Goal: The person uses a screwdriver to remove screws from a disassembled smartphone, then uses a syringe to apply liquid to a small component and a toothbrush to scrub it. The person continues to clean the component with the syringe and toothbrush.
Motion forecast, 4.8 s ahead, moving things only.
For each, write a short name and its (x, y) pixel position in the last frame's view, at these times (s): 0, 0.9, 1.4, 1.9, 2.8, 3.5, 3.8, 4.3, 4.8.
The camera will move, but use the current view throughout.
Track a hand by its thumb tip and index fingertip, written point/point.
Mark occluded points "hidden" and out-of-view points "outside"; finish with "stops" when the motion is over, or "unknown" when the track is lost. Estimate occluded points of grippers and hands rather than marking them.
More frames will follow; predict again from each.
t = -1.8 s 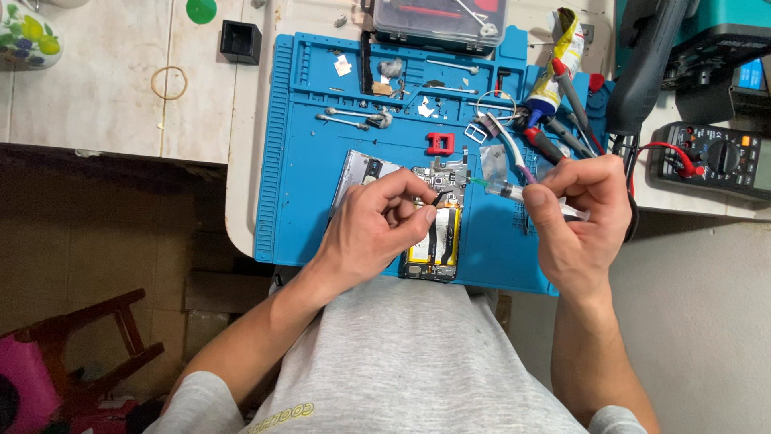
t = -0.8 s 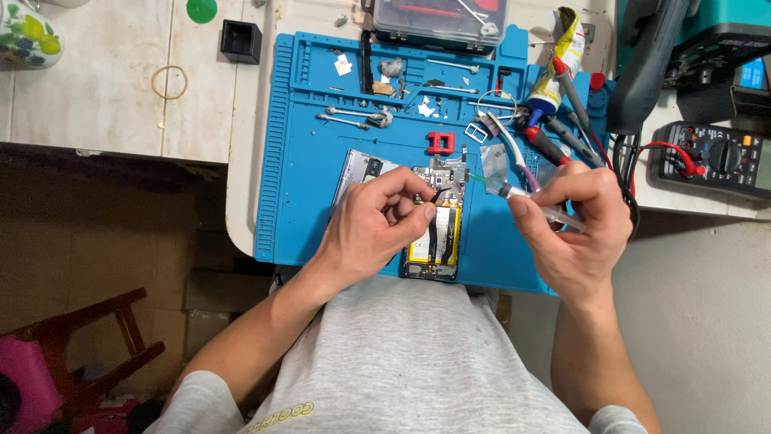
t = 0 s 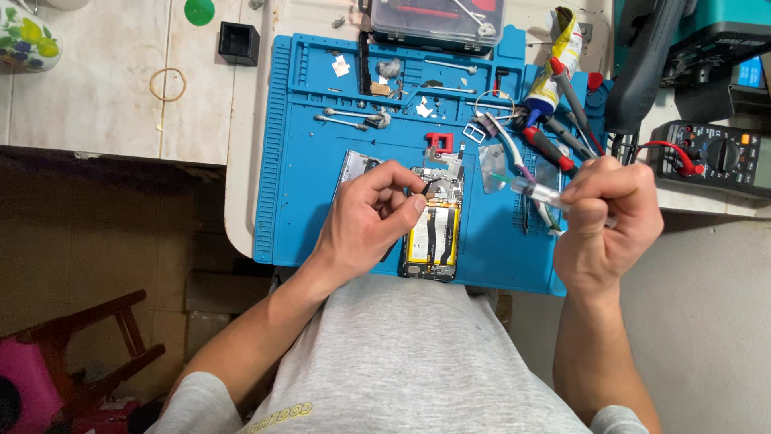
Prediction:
clear syringe with green needle: (548, 195) (552, 192) (560, 199) (555, 202) (538, 206) (549, 200) (518, 207) (523, 204) (529, 199)
right hand: (583, 197)/(578, 197) (586, 197)/(589, 197) (596, 200)/(595, 199) (587, 202)/(590, 202) (569, 205)/(571, 207) (582, 204)/(584, 201) (543, 203)/(550, 204) (544, 204)/(552, 204) (558, 201)/(561, 199)

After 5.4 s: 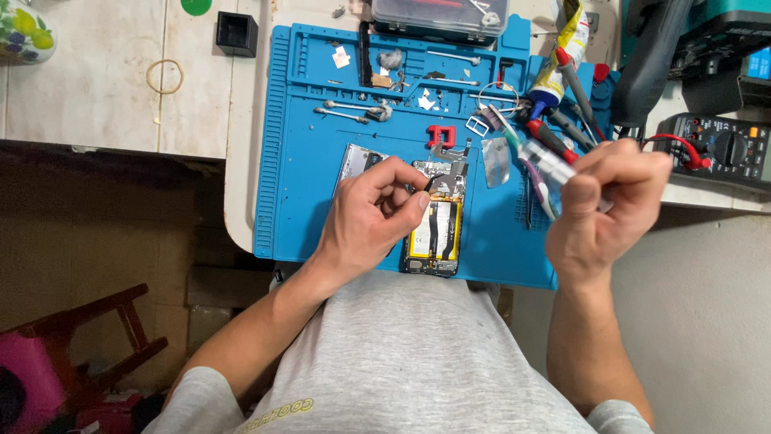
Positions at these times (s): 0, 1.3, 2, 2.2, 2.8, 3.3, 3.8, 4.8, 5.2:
clear syringe with green needle: (557, 169) (503, 197) stops
purple and white toothbrush: (522, 154) (508, 182) (494, 177) (500, 167) (512, 165) (498, 167) (472, 182) (466, 192) (502, 165)
thin grey metal phone bracket: (448, 168) (440, 157) stops
left hand: (424, 198)/(422, 197) (420, 191)/(425, 177) (414, 189)/(421, 175) (415, 188)/(421, 175) (414, 189)/(420, 173) (415, 189)/(422, 176) (418, 188)/(424, 175) (415, 189)/(421, 174) (411, 189)/(417, 174)
right hand: (582, 188)/(588, 184) (536, 193)/(539, 183) (500, 182)/(514, 177) (497, 190)/(510, 185) (517, 182)/(531, 179) (494, 188)/(510, 184) (479, 191)/(495, 183) (484, 196)/(497, 191) (505, 181)/(515, 175)

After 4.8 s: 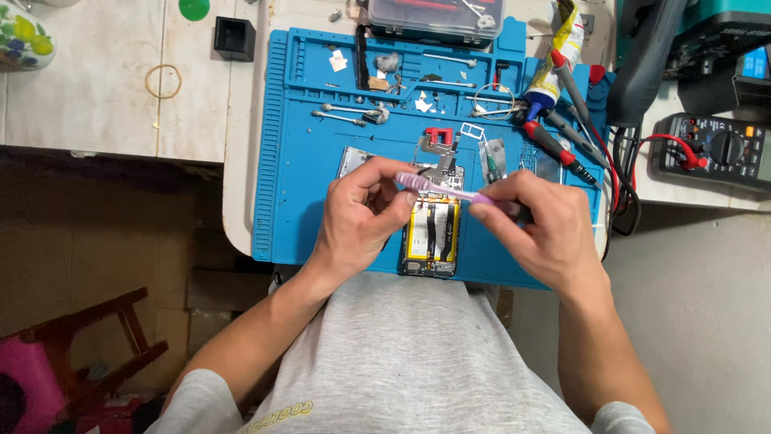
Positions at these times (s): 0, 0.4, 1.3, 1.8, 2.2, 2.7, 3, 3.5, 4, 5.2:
purple and white toothbrush: (465, 195) (500, 168) (494, 181) (514, 164) (489, 184) (499, 177) (474, 182) (546, 144) (489, 171) (533, 179)
thin grey metal phone bracket: (438, 163) (436, 161) (433, 155) (437, 157) (433, 157) (436, 163) (435, 163) (448, 175) (465, 212) (475, 190)
left hand: (414, 193)/(420, 177) (410, 192)/(416, 177) (403, 189)/(410, 173) (410, 192)/(417, 179) (409, 194)/(415, 177) (410, 194)/(416, 179) (416, 193)/(420, 180) (420, 201)/(426, 184) (428, 212)/(450, 203) (432, 220)/(440, 217)
right hand: (483, 199)/(496, 193) (503, 184)/(513, 178) (508, 186)/(517, 181) (514, 182)/(520, 178) (505, 183)/(515, 179) (506, 182)/(518, 179) (475, 197)/(492, 193) (524, 159)/(519, 168) (509, 181)/(479, 207) (489, 195)/(488, 205)

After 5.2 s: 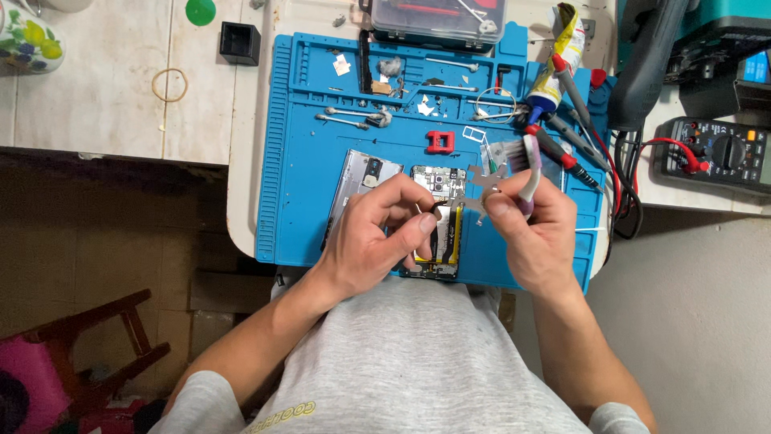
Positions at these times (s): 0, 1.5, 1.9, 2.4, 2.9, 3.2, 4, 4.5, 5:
purple and white toothbrush: (532, 181) (495, 184) (486, 179) (481, 183) (500, 173) (510, 167) (475, 203) (506, 174) (528, 151)
thin grey metal phone bracket: (475, 192) (439, 165) (440, 173) (437, 166) (435, 170) (433, 165) (433, 160) (429, 157) (424, 154)
left hand: (432, 221)/(440, 218) (409, 193)/(414, 189) (410, 195)/(415, 190) (408, 193)/(414, 186) (403, 191)/(407, 186) (400, 188)/(405, 183) (400, 184)/(405, 179) (394, 181)/(398, 177) (391, 176)/(390, 176)
right hand: (489, 197)/(488, 207) (504, 197)/(505, 208) (497, 181)/(499, 185) (481, 197)/(490, 203) (511, 179)/(512, 182) (516, 178)/(516, 184) (484, 206)/(490, 210) (517, 183)/(515, 188) (533, 163)/(544, 163)

